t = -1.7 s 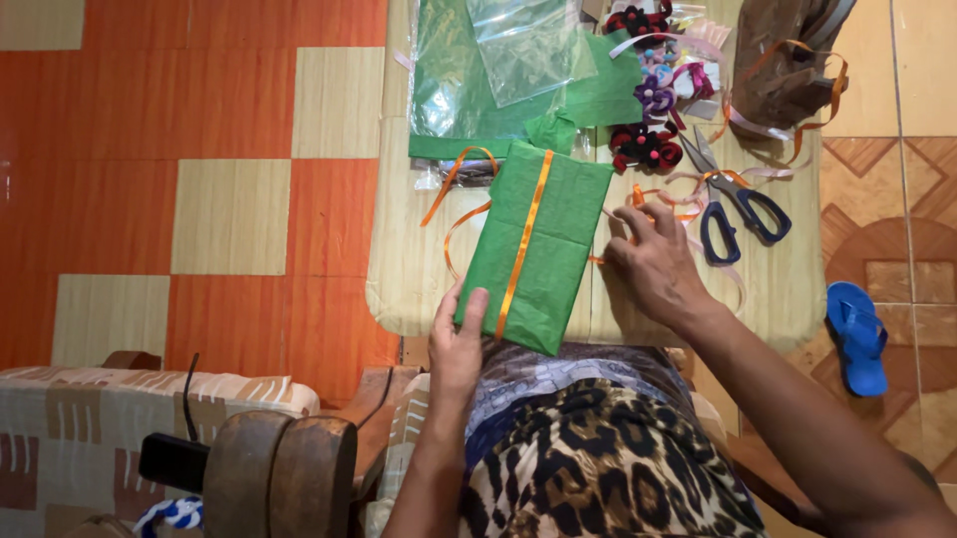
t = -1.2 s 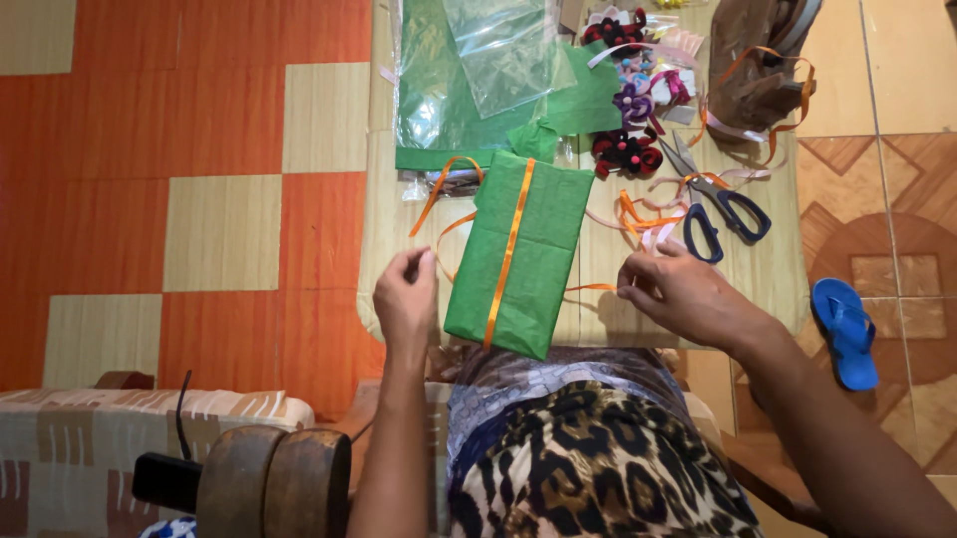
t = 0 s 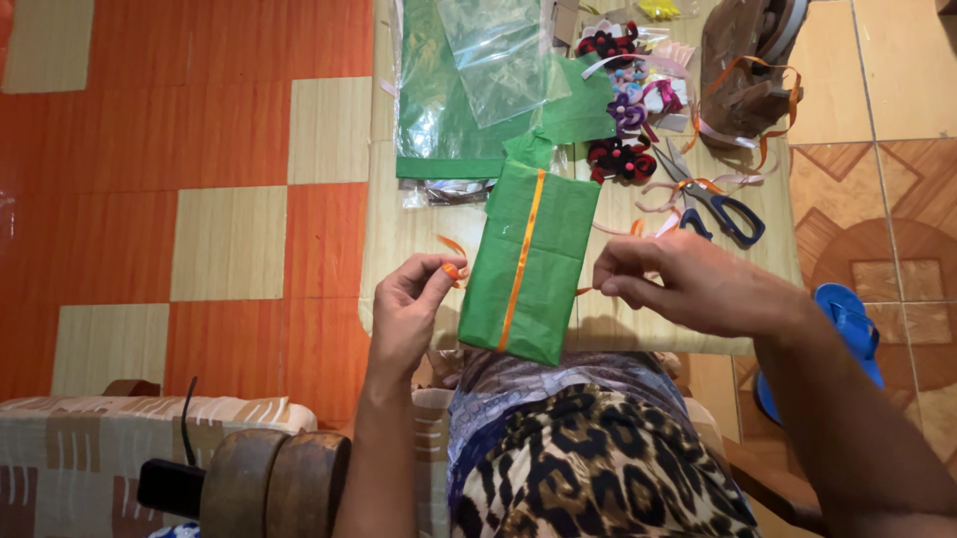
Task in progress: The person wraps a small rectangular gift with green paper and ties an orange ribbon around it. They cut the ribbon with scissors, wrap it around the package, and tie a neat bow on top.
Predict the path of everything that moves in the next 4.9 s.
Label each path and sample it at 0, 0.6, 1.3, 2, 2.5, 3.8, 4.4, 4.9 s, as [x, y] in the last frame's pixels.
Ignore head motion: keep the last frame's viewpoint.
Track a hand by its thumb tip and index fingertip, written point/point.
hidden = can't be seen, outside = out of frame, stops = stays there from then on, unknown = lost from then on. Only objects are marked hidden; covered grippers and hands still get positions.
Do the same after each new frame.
orange ribbon: [586, 290] [544, 282] [548, 255] [529, 284] [517, 297] [500, 279] [500, 283] [486, 285]
left hand: [452, 268]/[462, 261] [528, 284]/[535, 254] [553, 258]/[551, 260] [476, 269]/[474, 270] [487, 284]/[488, 276] [492, 291]/[479, 269] [412, 309]/[399, 297] [485, 322]/[461, 300]
right hand: [605, 291]/[605, 283] [555, 222]/[547, 210] [565, 259]/[567, 249] [613, 301]/[615, 299] [593, 340]/[584, 340] [506, 307]/[504, 286] [522, 293]/[528, 286] [508, 303]/[511, 289]

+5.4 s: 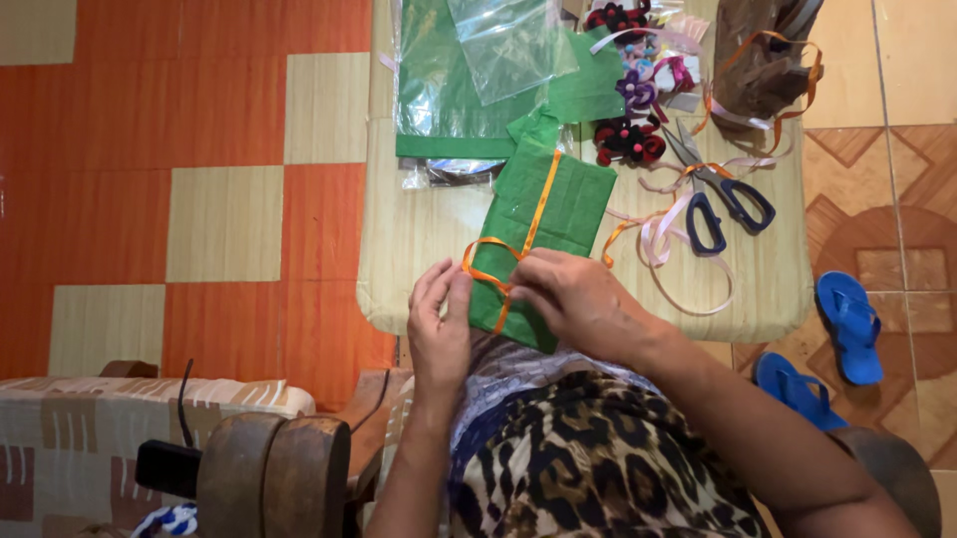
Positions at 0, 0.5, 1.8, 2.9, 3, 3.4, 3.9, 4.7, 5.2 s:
green wrapped gift: [538, 248] [537, 244] [537, 244] [527, 247] [521, 243] [517, 250] [499, 209] [529, 274] [531, 270]
orange ribbon: [490, 272] [486, 263] [520, 268] [507, 274] [503, 270] [489, 248] [445, 238] [507, 242] [493, 251]
left hand: [464, 276]/[461, 265] [459, 249]/[460, 247] [488, 276]/[484, 269] [468, 270]/[473, 262] [463, 262]/[465, 253] [467, 225]/[474, 218] [419, 203]/[422, 191] [475, 246]/[472, 238] [478, 245]/[476, 239]
right hand: [514, 298]/[517, 285] [525, 295]/[529, 286] [682, 228]/[680, 204] [584, 187]/[588, 155] [586, 193]/[592, 161] [594, 293]/[595, 265] [589, 289]/[607, 212] [783, 137]/[797, 125] [493, 317]/[511, 278]

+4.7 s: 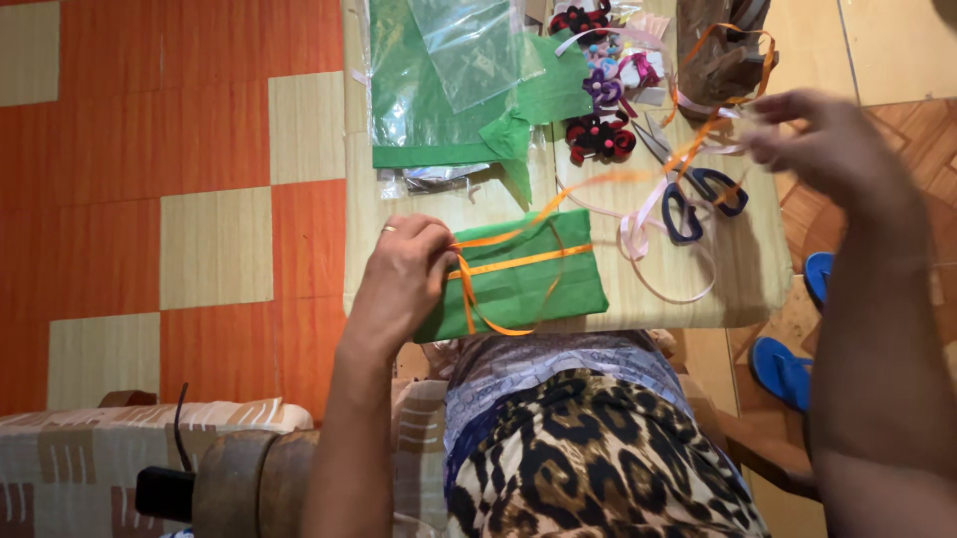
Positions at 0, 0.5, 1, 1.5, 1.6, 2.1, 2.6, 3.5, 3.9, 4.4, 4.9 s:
orange ribbon: [486, 247] [471, 256] [471, 260] [484, 246] [487, 248] [518, 245] [603, 217] [537, 184] [531, 200] [529, 199] [509, 196]
blue-handled scissors: [683, 176] [683, 176] [683, 176] [683, 176] [683, 176] [683, 176] [683, 176] [728, 226] [814, 218] [700, 264] [801, 273]
left hand: [453, 252]/[449, 244] [456, 251]/[453, 245] [457, 251]/[454, 247] [455, 252]/[452, 248] [455, 253]/[454, 248] [451, 234]/[455, 217] [594, 218]/[593, 210] [533, 176]/[537, 167] [520, 171]/[515, 146] [522, 173]/[502, 140] [486, 159]/[467, 130]
right hand: [750, 126]/[763, 113] [474, 321]/[489, 281] [491, 248]/[496, 231] [682, 185]/[682, 197] [673, 205]/[670, 214] [658, 201]/[653, 206] [628, 213]/[622, 211] [742, 264]/[761, 215] [790, 270]/[812, 222] [682, 315]/[686, 261] [780, 325]/[818, 291]

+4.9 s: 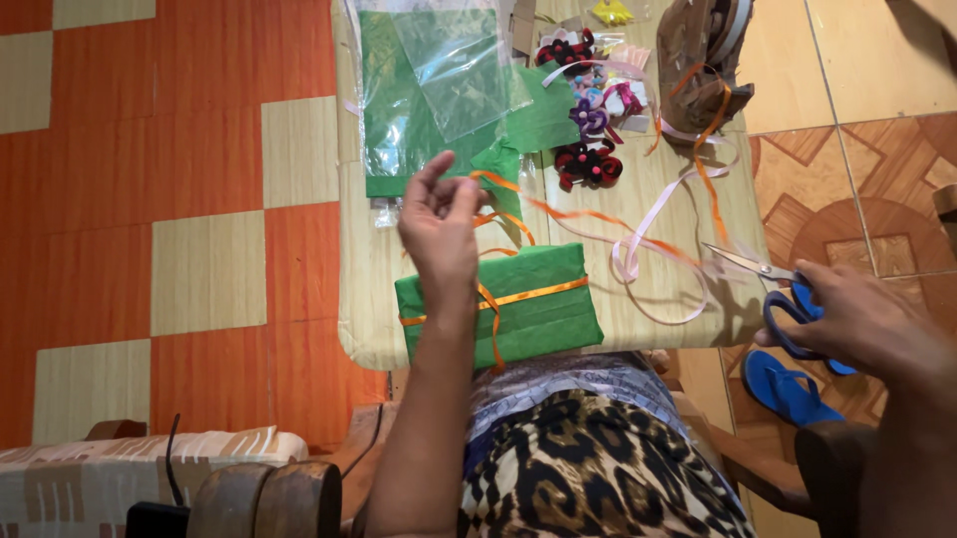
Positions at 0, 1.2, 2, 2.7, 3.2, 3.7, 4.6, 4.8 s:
orange ribbon: [493, 218] [583, 218] [577, 216] [583, 217] [555, 214] [470, 230] [396, 273] [418, 263]
blue-handled scissors: [778, 284] [621, 273] [619, 271] [625, 275] [664, 218] [654, 207] [619, 209] [606, 209]
left hand: [470, 183]/[451, 156] [575, 218]/[543, 180] [568, 214]/[537, 176] [581, 225]/[553, 183] [551, 206]/[524, 170] [434, 170]/[400, 131] [337, 206]/[297, 174] [350, 185]/[307, 147]
right hand: [761, 334]/[796, 301] [660, 323]/[606, 267] [636, 313]/[604, 264] [647, 313]/[603, 267] [647, 237]/[662, 210] [639, 213]/[655, 190] [493, 160]/[498, 166] [477, 133]/[483, 145]

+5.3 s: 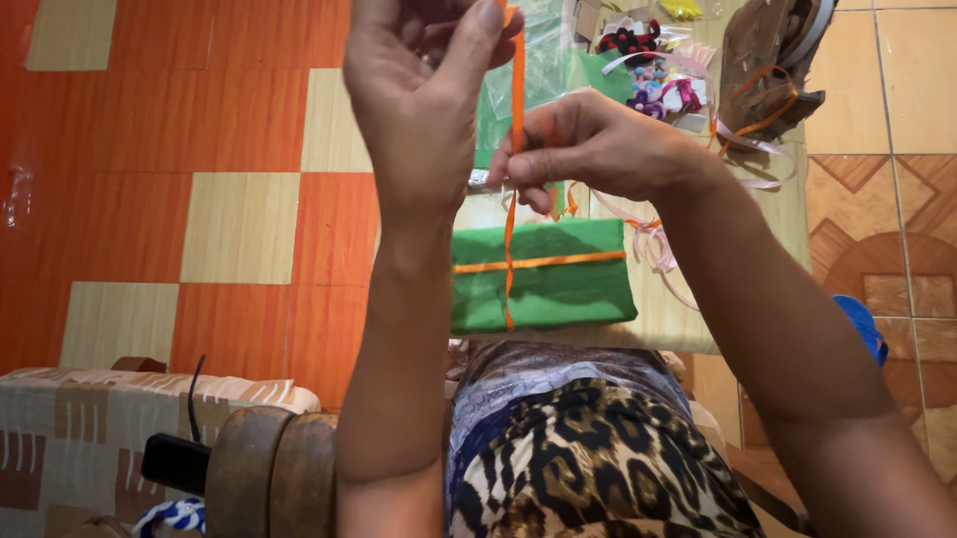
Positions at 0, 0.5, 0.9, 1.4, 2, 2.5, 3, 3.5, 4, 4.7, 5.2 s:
green wrapped gift: [534, 276] [534, 276] [534, 276] [534, 276] [534, 276] [545, 253] stops
orange ribbon: [511, 209] [500, 219] [464, 256] [477, 271] [467, 252] [473, 213] [520, 154] [520, 169] [518, 199] [522, 191] [514, 199]
left hand: [485, 8]/outside [528, 275]/[497, 238] [489, 274]/[486, 259] [485, 302]/[483, 287] [482, 295]/[482, 284] [483, 234]/[483, 222] [529, 176]/[533, 157] [516, 165]/[510, 151] [522, 202]/[515, 219] [514, 185]/[520, 200] [485, 197]/[487, 197]
right hand: [516, 170]/[492, 173] [491, 154]/[479, 172] [518, 193]/[518, 171] [512, 201]/[506, 195] [512, 151]/[517, 156] [527, 189]/[528, 192] [532, 190]/[523, 192] [537, 195]/[529, 191] [521, 196]/[520, 158] [542, 185]/[519, 168] [558, 144]/[542, 159]

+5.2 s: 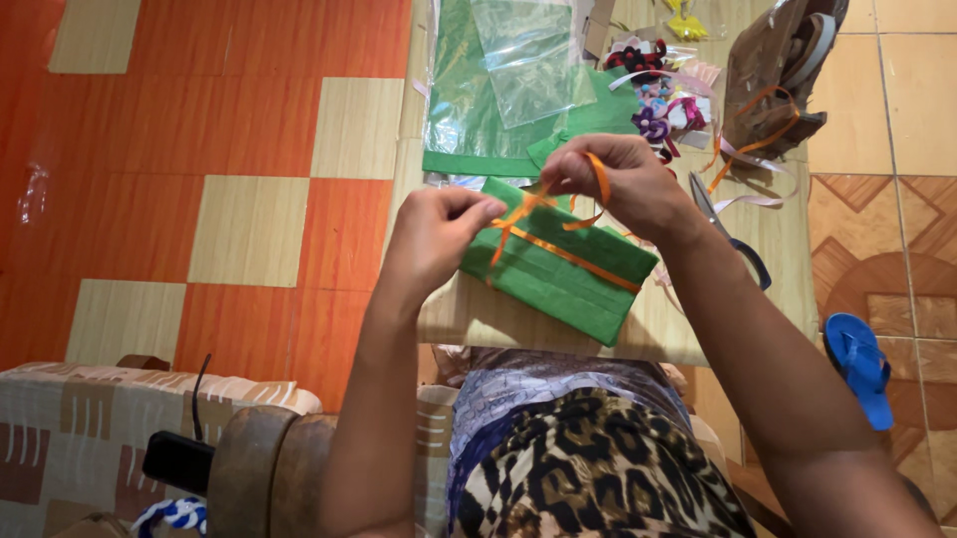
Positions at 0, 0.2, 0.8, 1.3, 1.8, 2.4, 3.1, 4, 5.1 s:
green wrapped gift: [556, 262] [553, 260] [551, 264] [538, 286] [537, 282] [539, 284] stops
orange ribbon: [523, 209] [519, 231] [518, 229] [527, 240] [528, 238] [533, 243] stops
left hand: [495, 207]/[497, 207] [473, 261]/[476, 258] [434, 266]/[444, 264] [443, 239]/[454, 237] [448, 263]/[455, 263] [473, 243]/[476, 253] [521, 246]/[509, 249] [491, 241]/[515, 231] [520, 263]/[534, 234]
right hand: [568, 157]/[552, 171] [582, 142]/[570, 156] [611, 172]/[596, 180] [640, 185]/[614, 190] [634, 164]/[610, 175] [609, 190]/[593, 199] [696, 127]/[674, 128] [486, 349]/[476, 332] [668, 161]/[632, 157]

